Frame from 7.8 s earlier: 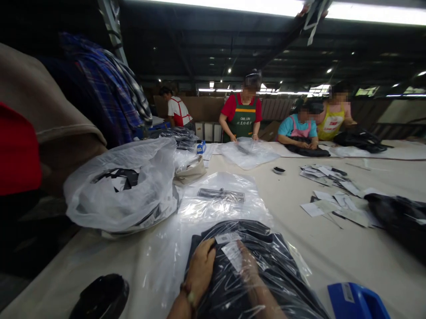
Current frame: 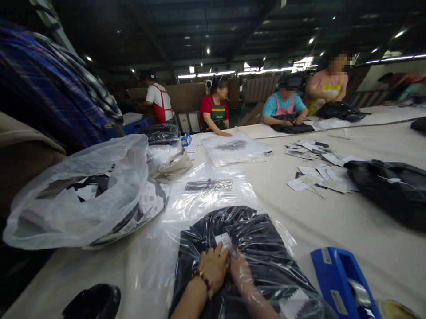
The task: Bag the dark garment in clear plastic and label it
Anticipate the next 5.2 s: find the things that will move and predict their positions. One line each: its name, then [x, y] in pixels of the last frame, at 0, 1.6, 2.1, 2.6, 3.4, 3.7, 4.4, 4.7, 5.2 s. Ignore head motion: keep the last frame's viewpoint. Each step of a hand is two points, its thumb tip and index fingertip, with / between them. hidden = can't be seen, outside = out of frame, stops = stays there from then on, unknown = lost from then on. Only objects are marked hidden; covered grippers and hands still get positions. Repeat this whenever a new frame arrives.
dark garment in clear plastic bag: [236, 270] [251, 312] [234, 294] [235, 287] [239, 316] [242, 316] outside outside [242, 314]
left hand: [224, 263]/[228, 249] outside/[217, 316] outside outside outside outside outside outside outside

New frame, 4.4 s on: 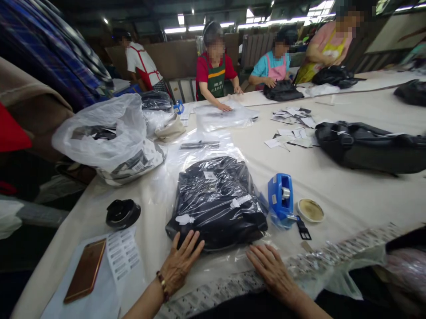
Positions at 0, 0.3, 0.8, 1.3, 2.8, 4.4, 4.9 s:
left hand: [193, 258]/[205, 243] [200, 253]/[215, 247] [214, 263]/[214, 253] [223, 278]/[220, 251] [238, 243]/[238, 252] unknown
right hand: [266, 267]/[248, 257] [258, 264]/[243, 257] [252, 257]/[244, 255] [243, 253]/[235, 248] [271, 240]/[264, 241] unknown

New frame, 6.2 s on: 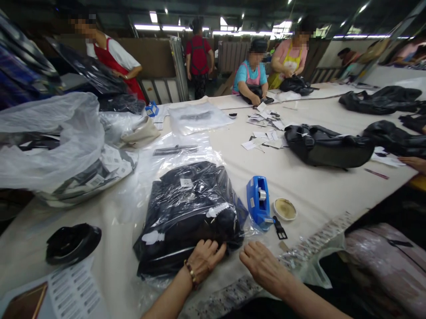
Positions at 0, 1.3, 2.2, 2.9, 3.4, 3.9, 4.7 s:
left hand: [217, 253]/[226, 245] [219, 251]/[224, 244] [164, 291]/[168, 282] [164, 295]/[165, 281] [148, 300]/[156, 299] [159, 300]/[167, 289] [164, 294]/[169, 293]
right hand: [250, 259]/[245, 264] [238, 231]/[240, 238] [229, 254]/[223, 247] [228, 256]/[223, 248] [227, 256]/[223, 248] [226, 256]/[223, 249] [194, 281]/[180, 278]

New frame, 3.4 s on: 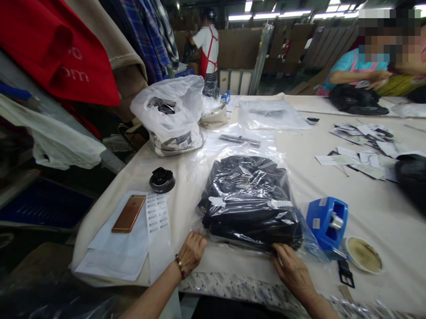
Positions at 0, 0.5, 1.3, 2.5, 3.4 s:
left hand: [202, 243]/[205, 247] [210, 249]/[216, 246] [214, 248]/[215, 249] [206, 236]/[209, 242] [212, 234]/[211, 242]
right hand: [275, 255]/[272, 246] [274, 254]/[271, 247] [242, 255]/[230, 244] [231, 244]/[226, 244] [236, 240]/[228, 236]

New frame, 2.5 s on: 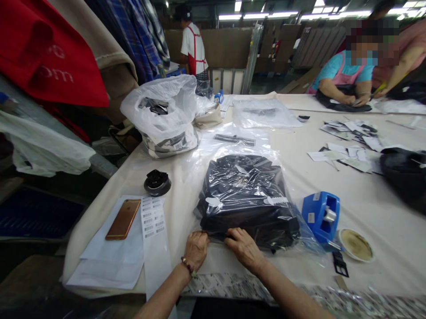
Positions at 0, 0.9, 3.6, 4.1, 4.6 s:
left hand: [204, 237]/[208, 243] [210, 235]/[210, 243] stops
right hand: [230, 244]/[225, 244] [235, 239]/[226, 236] [338, 274]/[336, 279] [233, 250]/[231, 256] [221, 237]/[221, 241]

